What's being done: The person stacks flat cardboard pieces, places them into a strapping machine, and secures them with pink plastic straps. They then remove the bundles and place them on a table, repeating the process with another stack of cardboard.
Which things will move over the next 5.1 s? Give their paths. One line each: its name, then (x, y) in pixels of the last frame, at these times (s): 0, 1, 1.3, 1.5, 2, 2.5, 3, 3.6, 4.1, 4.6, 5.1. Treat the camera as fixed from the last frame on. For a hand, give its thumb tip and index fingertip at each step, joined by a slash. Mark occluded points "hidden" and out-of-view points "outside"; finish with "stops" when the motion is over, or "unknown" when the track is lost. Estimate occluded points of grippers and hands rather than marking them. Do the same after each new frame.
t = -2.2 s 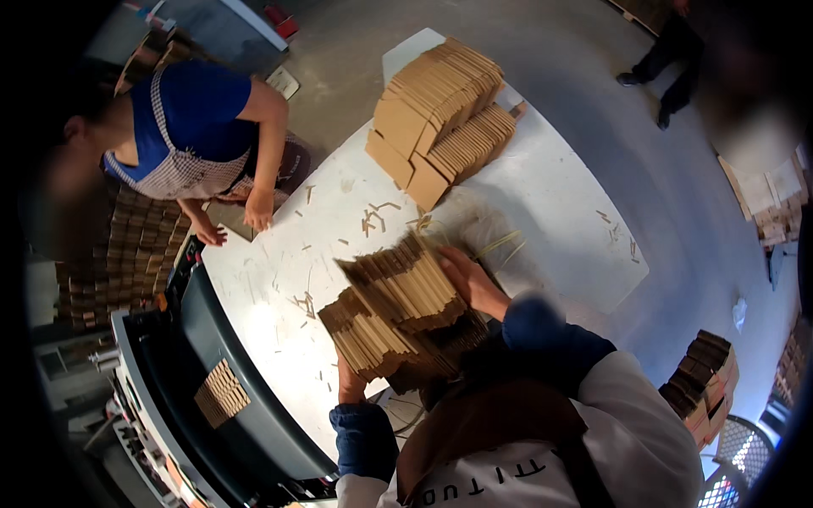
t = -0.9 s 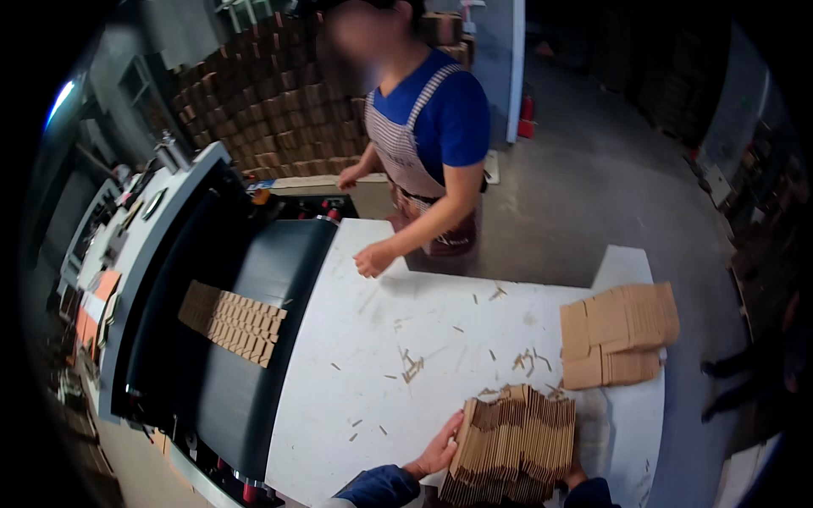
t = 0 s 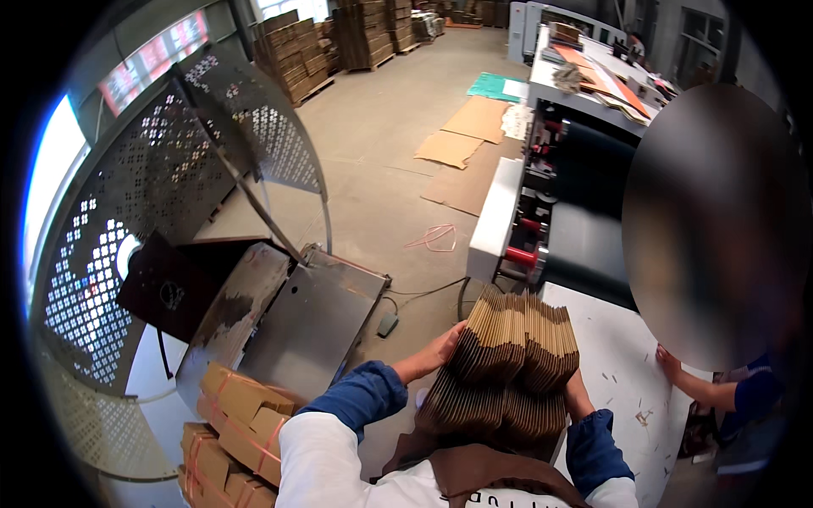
stack of flat cardboard blanks: (504, 368) (337, 315) (325, 322) (332, 325) (305, 312) (323, 274) hidden hidden (320, 288) (322, 302) (323, 316)
grey cloth rag: (567, 77) (567, 77) (567, 77) (567, 77) (567, 77) (567, 77) (562, 76) (611, 191) hidden hidden hidden
left hand: (453, 334)/(464, 322) (298, 285)/(318, 297) (285, 315)/(310, 326) (285, 332)/(311, 341) (304, 321)/(308, 336) (338, 261)/(337, 272) (392, 221)/(387, 233) (340, 260)/(341, 270) (315, 317)/(305, 323) (326, 324)/(317, 326) (324, 343)/(312, 341)
right hand: (553, 358)/(542, 356) (346, 265)/(353, 293) (334, 274)/(338, 292) (336, 281)/(352, 298) (313, 279)/(313, 284) (331, 231)/(333, 237) (554, 93)/(562, 93) (685, 205)/(682, 204) (663, 257)/(669, 260) (322, 241)/(320, 246) (325, 280)/(326, 288)

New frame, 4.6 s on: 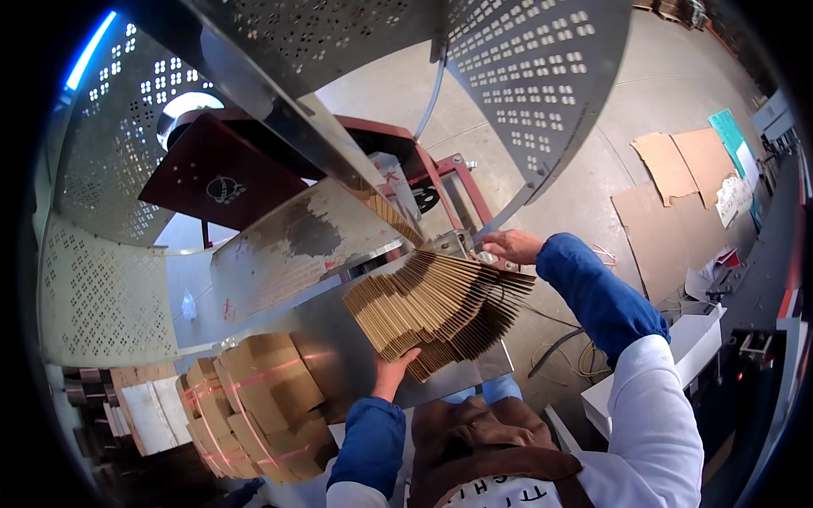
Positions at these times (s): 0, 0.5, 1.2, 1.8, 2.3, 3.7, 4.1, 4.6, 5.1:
stack of flat cardboard blanks: (434, 310) (424, 340) (422, 348) (422, 342) (424, 342) (393, 297) (411, 289) (395, 262) (404, 255)
left hand: (420, 348)/(408, 336) (402, 374)/(390, 354) (368, 351)/(375, 346) (362, 345)/(376, 354) (378, 342)/(394, 349) (403, 334)/(360, 305) (399, 336)/(365, 312) (381, 302)/(349, 282) (383, 296)/(353, 281)
right hand: (493, 250)/(486, 242) (459, 302)/(453, 296) (451, 305)/(453, 320) (447, 289)/(451, 304) (447, 295)/(452, 305) (375, 299)/(364, 255) (457, 326)/(476, 304) (442, 287)/(455, 272) (450, 283)/(461, 268)

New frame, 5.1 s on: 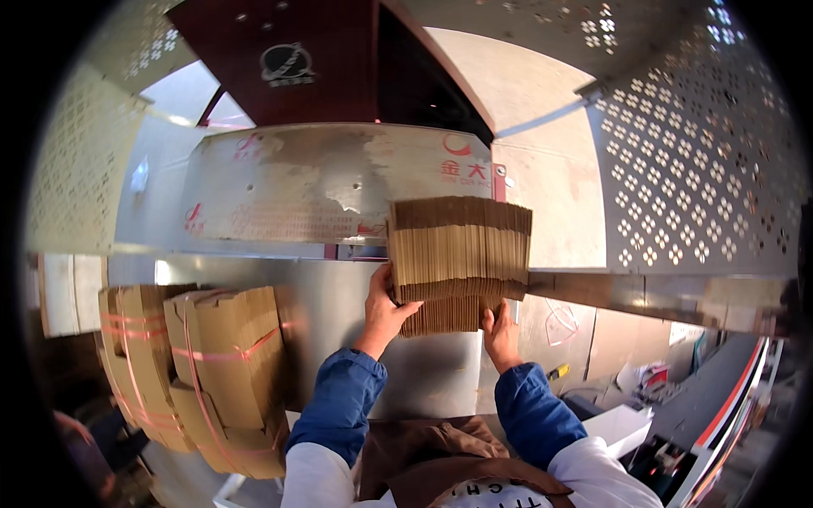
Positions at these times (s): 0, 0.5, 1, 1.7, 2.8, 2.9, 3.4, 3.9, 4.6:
stack of flat cardboard blanks: (457, 263) (463, 254) (461, 255) (464, 253) (440, 284) (422, 316) (398, 348) (446, 339) (462, 342)
left hand: (421, 299)/(390, 265) (423, 295)/(397, 255) (425, 290)/(401, 248) (425, 291)/(403, 250) (410, 316)/(387, 283) (390, 350)/(367, 318) (355, 360)/(341, 331) (380, 326)/(396, 326) (224, 426)/(190, 408)
right hand: (486, 312)/(500, 300) (486, 313)/(501, 300) (487, 309)/(499, 295) (485, 310)/(498, 296) (464, 342)/(479, 323) (439, 384)/(456, 363) (454, 370)/(463, 326) (492, 353)/(507, 333) (267, 377)/(289, 336)

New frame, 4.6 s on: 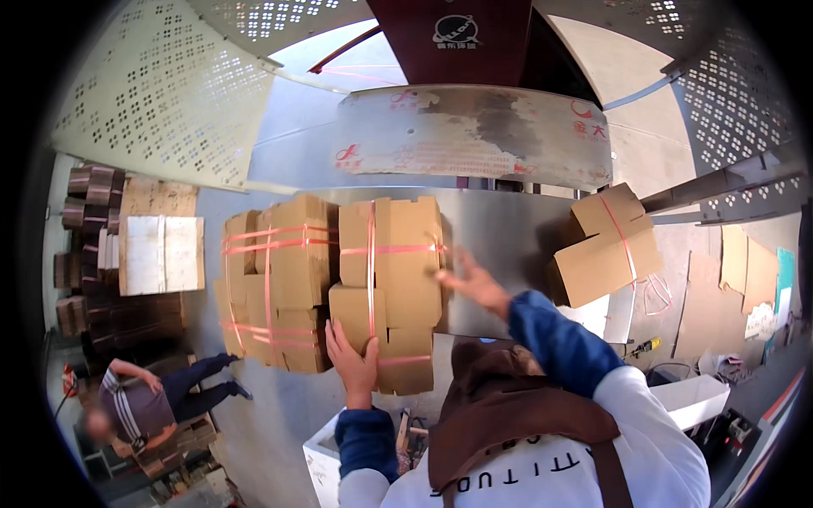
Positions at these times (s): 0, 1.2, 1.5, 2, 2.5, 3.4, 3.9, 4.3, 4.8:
stack of flat cardboard blanks: (606, 245) (499, 280) (501, 316) hidden hidden hidden hidden hidden hidden
cardboard bundle with pink straps: (387, 292) (401, 313) (401, 313) hidden hidden hidden hidden hidden hidden
left hand: (370, 342)/(335, 323) (473, 337)/(464, 312) (459, 365)/(452, 326) (553, 480)/(572, 473) outside outside outside outside outside
right hand: (437, 281)/(453, 252) (526, 249)/(538, 228) (530, 319)/(546, 294) outside outside outside outside outside outside

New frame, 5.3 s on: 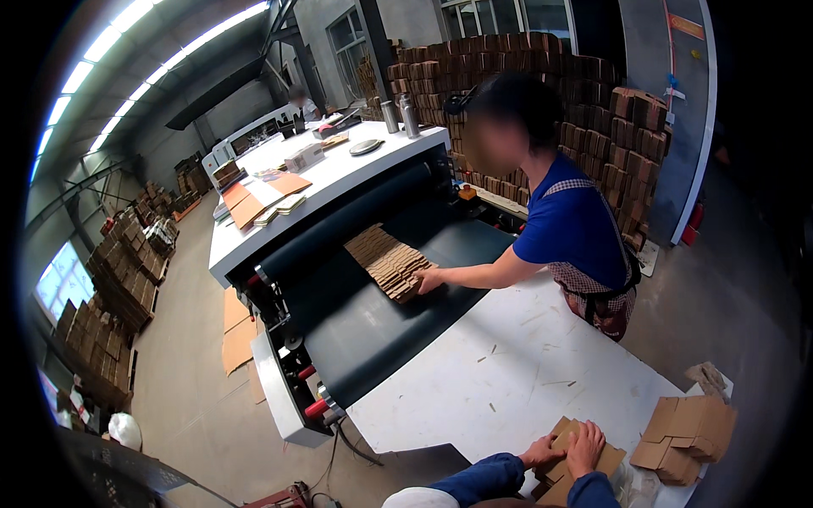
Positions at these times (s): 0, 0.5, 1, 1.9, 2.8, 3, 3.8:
stack of flat cardboard blanks: (574, 464) (576, 459) (580, 457) (608, 484) (572, 468) (572, 465) (585, 465)
left hand: (565, 451)/(555, 435) (560, 464)/(552, 446) (563, 459)/(554, 441) (612, 480)/(614, 451) (565, 478)/(567, 440) (556, 487)/(563, 440) (575, 489)/(577, 442)
right hand: (570, 436)/(580, 425) (564, 453)/(576, 435) (565, 450)/(575, 431) (634, 483)/(628, 475) (598, 464)/(593, 454) (591, 464)/(596, 449) (609, 462)/(605, 456)

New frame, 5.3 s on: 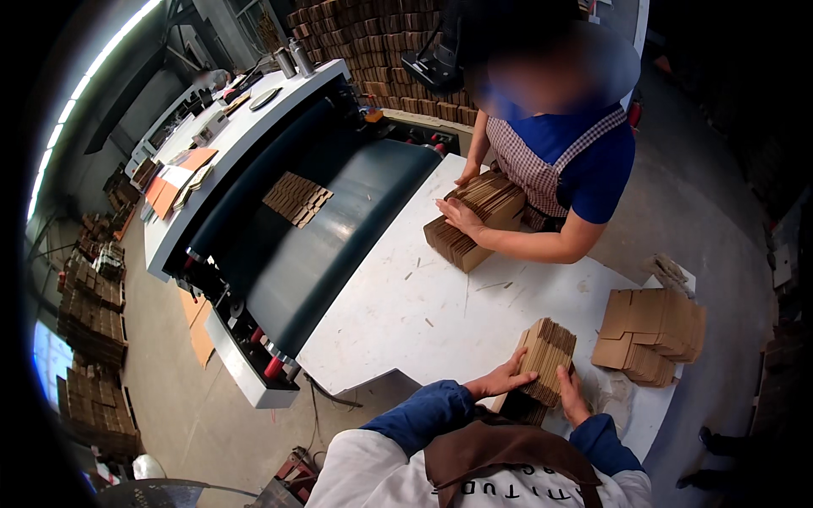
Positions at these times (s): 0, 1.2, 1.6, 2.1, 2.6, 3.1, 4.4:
stack of flat cardboard blanks: (537, 368) (538, 368) (534, 373) (525, 373) (487, 372) (318, 448) outside
left hand: (536, 375)/(525, 348) (534, 374)/(527, 347) (473, 365)/(474, 354) (484, 380)/(482, 321) (461, 407)/(429, 351) (325, 478)/(285, 472) outside
right hand: (561, 369)/(558, 359) (561, 368)/(557, 359) (566, 370)/(562, 361) (575, 394)/(566, 387) (538, 378)/(536, 367) (323, 412)/(325, 408) outside/(275, 505)

